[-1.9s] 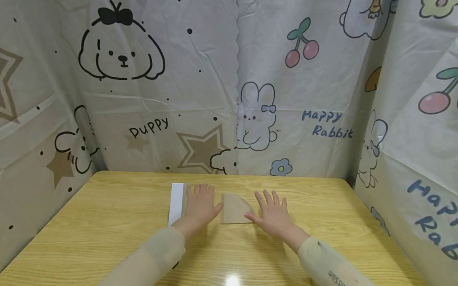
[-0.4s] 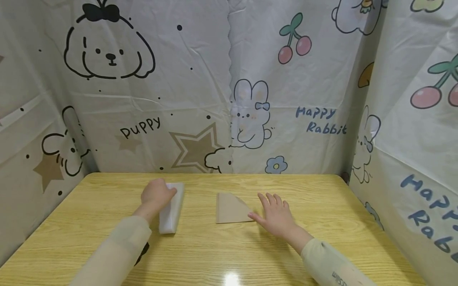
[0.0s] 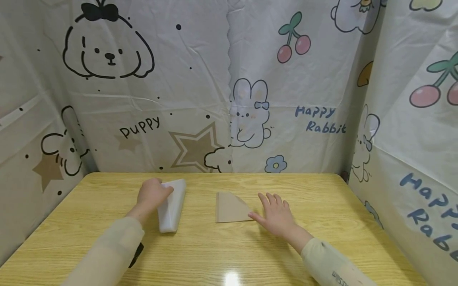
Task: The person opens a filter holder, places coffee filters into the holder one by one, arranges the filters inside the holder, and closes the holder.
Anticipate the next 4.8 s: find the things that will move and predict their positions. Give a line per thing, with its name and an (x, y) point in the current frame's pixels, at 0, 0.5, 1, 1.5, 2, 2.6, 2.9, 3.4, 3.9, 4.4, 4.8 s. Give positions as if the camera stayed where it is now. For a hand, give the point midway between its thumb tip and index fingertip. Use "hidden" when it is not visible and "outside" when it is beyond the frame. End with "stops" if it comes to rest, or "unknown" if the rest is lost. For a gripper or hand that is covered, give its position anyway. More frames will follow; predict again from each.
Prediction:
white filter holder with translucent lid: (172, 207) (172, 211) (174, 216) (179, 221) (183, 223) (184, 226) (186, 227) (190, 229) (195, 235) (198, 233) (200, 233)
left hand: (164, 184) (165, 188) (171, 192) (174, 195) (177, 199) (182, 202) (185, 203) (191, 196) (190, 205) (184, 202) (187, 219)

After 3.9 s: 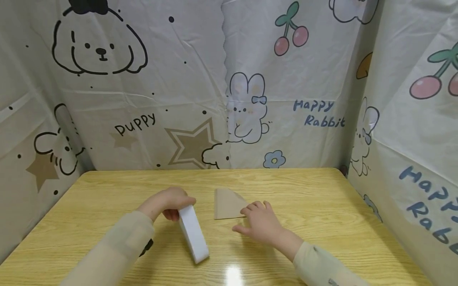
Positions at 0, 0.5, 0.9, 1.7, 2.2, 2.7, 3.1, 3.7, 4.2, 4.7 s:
white filter holder with translucent lid: (193, 233) (195, 231) (198, 231) (207, 230) (209, 228) (211, 228) (213, 233) (213, 233) (209, 228) (206, 224)
left hand: (187, 203) (181, 199) (184, 217) (195, 220) (196, 220) (206, 217) (216, 221) (214, 219) (208, 214) (198, 207)
right hand: (233, 218) (236, 216) (235, 215) (231, 238) (230, 235) (232, 232) (232, 232) (233, 231) stops

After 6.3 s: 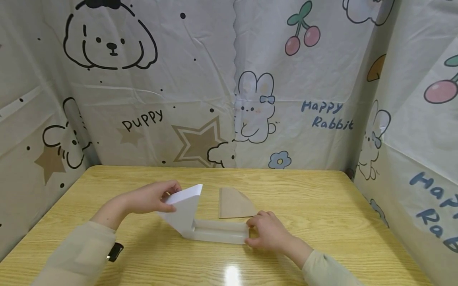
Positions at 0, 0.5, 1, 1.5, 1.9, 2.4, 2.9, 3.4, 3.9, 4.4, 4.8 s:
white filter holder with translucent lid: (198, 222) (197, 221) (196, 221) (196, 221) (196, 222) (199, 222) (203, 221) (206, 221) (205, 221) (205, 222) (209, 223)
left hand: (177, 201) (175, 203) (174, 203) (173, 203) (170, 205) (168, 208) (173, 210) (175, 212) (173, 216) (172, 218) (177, 220)
right hand: (241, 230) (243, 229) (243, 229) (242, 228) (244, 224) (247, 216) (249, 212) (249, 208) (246, 205) (244, 203) (248, 199)

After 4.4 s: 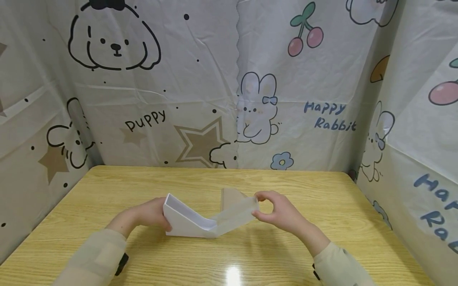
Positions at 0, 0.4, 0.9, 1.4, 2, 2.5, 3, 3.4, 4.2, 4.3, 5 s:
white filter holder with translucent lid: (207, 222) (211, 223) (215, 224) stops
brown paper coffee filter: (233, 199) (233, 199) (233, 199) (233, 199) (233, 199) (233, 199) (233, 199) (228, 202) (243, 191) (244, 188) (230, 173)
left hand: (174, 218) (179, 220) (183, 222) (185, 222) (185, 220) (184, 221) (183, 221) (183, 221) (184, 221) stops
right hand: (247, 204) (250, 200) (255, 200) (257, 201) (256, 202) (253, 189) (243, 203) (245, 203) (255, 186) (256, 183) (251, 174)

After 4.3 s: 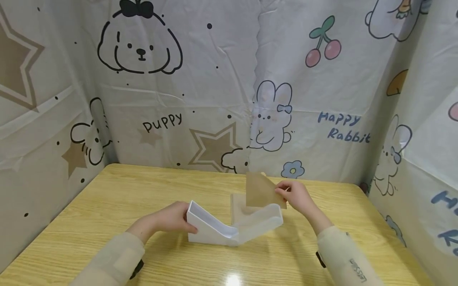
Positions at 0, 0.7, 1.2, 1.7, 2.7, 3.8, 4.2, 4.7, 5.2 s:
brown paper coffee filter: (262, 192) (254, 177) (243, 184) (235, 191) (223, 202) (216, 214) (214, 215) (213, 218) (214, 219)
right hand: (268, 189) (266, 179) (254, 186) (247, 192) (236, 202) (231, 213) (229, 215) (227, 217) (224, 218)

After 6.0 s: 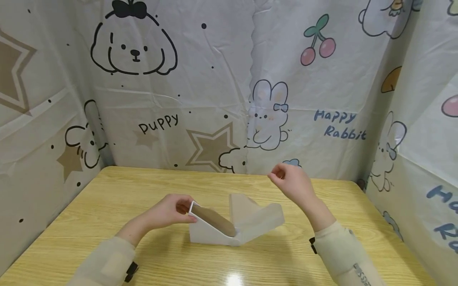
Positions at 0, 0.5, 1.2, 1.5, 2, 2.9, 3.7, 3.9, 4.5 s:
brown paper coffee filter: (243, 207) (243, 207) (242, 204) (249, 203) (259, 197) (274, 180) (257, 184) (256, 187) (247, 200)

